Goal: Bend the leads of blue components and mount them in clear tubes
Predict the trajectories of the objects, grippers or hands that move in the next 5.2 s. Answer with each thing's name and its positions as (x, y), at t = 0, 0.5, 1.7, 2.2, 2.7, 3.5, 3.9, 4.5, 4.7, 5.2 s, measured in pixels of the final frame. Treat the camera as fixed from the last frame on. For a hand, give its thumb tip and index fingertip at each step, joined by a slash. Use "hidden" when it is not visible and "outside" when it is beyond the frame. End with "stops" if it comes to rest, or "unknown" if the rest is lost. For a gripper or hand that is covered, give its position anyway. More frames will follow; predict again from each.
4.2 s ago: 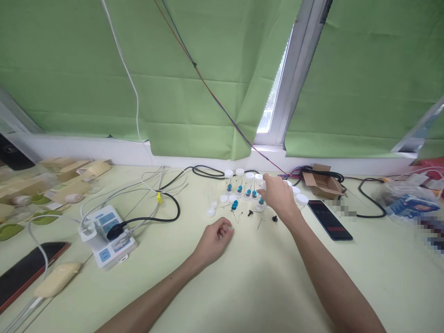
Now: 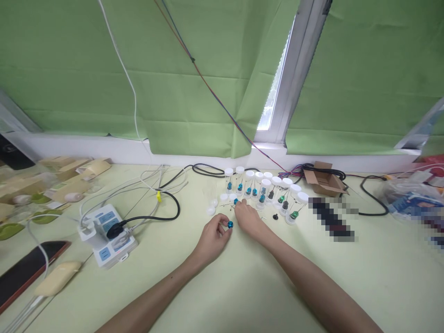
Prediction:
left hand: (231, 229)/(230, 224) (232, 229)/(231, 225) (230, 228)/(233, 221) (222, 228)/(225, 231) (231, 222)/(232, 214) (231, 228)/(231, 218) (231, 228)/(233, 219) (227, 230)/(231, 230) (230, 228)/(233, 225) (231, 227)/(231, 224)
right hand: (244, 213)/(239, 209) (245, 215)/(239, 212) (236, 225)/(232, 227) (229, 226)/(221, 227) (234, 213)/(229, 215) (236, 209)/(233, 211) (237, 212)/(231, 214) (237, 222)/(229, 224) (237, 219)/(230, 220) (235, 200)/(235, 204)

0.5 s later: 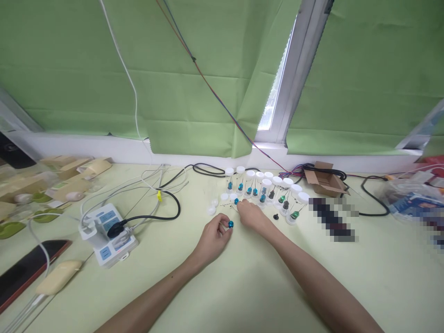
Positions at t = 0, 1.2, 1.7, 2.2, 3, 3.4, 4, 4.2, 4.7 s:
left hand: (232, 229)/(231, 225) (230, 228)/(233, 221) (223, 228)/(226, 231) (231, 222)/(232, 214) (232, 228)/(232, 218) (231, 228)/(233, 219) (228, 229)/(231, 229) (231, 227)/(234, 224) (232, 226)/(232, 224)
right hand: (245, 214)/(239, 212) (236, 225)/(232, 227) (229, 226)/(222, 227) (234, 213)/(229, 214) (236, 209)/(233, 211) (237, 212)/(231, 213) (237, 222)/(230, 224) (238, 219)/(231, 220) (236, 200)/(235, 204)

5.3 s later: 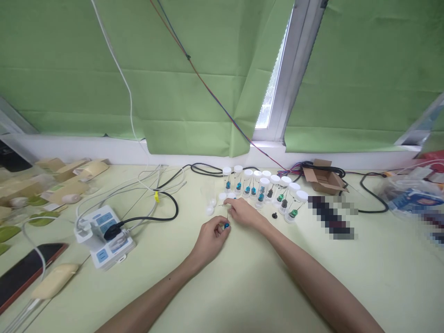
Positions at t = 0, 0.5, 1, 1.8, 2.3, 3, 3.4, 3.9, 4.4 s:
right hand: (232, 209)/(224, 204) (229, 211)/(222, 207) (229, 211)/(222, 205) (229, 212)/(220, 205) (228, 212)/(222, 206) (230, 211)/(227, 213) (229, 209)/(227, 211) (229, 210)/(229, 213) (237, 220)/(236, 225)

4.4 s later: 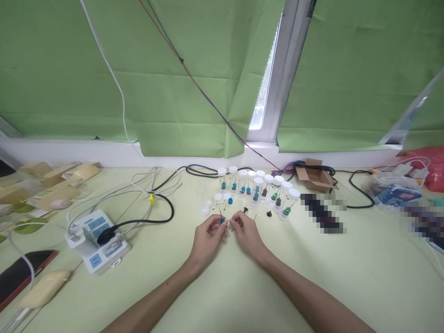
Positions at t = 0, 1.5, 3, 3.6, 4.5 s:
left hand: (228, 223)/(227, 222) (233, 229)/(233, 227) stops
right hand: (234, 220)/(233, 225) (233, 223)/(230, 225) (230, 226)/(224, 226) stops

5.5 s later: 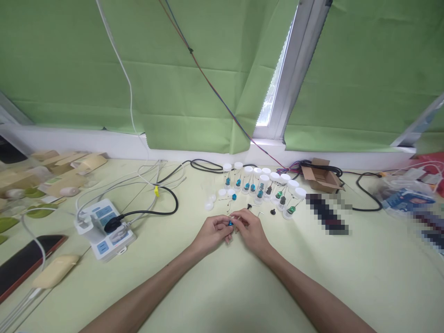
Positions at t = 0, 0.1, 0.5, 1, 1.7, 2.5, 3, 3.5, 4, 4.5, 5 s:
thin metal lead: (228, 212) (228, 212) (231, 211) (231, 211) (230, 211) (231, 211) (230, 211) (228, 209) (222, 212) (220, 209) (217, 211)
small black component: (249, 206) (249, 206) (249, 206) (249, 207) (249, 207) (246, 210) (245, 214) (245, 217) (244, 219) (239, 219) (235, 215)
left hand: (238, 227)/(237, 225) (238, 227)/(237, 224) (237, 226)/(236, 223) (237, 226)/(236, 223) (238, 226)/(235, 224) (238, 226)/(235, 224) (237, 227)/(235, 224) (238, 224)/(234, 223) (238, 224)/(231, 222) (237, 222)/(232, 223) (233, 216)/(229, 222)
right hand: (234, 218)/(229, 218) (234, 218)/(229, 218) (237, 214)/(232, 217) (248, 207)/(244, 207) (258, 209)/(251, 204) (254, 210)/(253, 212) (259, 211)/(253, 213) (253, 207)/(246, 201) (247, 212)/(238, 202) (244, 214)/(237, 209) (239, 221)/(233, 223)

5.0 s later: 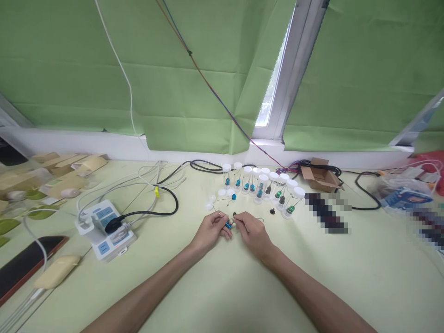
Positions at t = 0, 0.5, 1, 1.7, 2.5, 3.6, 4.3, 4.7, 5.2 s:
left hand: (232, 216)/(229, 222) (231, 215)/(228, 222) (230, 214)/(231, 221) (230, 215)/(232, 219) (229, 214)/(232, 219) (229, 213)/(231, 218) (229, 213)/(231, 218) (229, 213)/(230, 217) (225, 210)/(229, 217)
right hand: (239, 221)/(233, 222) (233, 227)/(230, 231) (233, 230)/(233, 236) (230, 232)/(230, 239) (230, 232)/(229, 238) (230, 227)/(233, 235) (231, 226)/(233, 233) (231, 225)/(233, 232) (235, 220)/(237, 226)

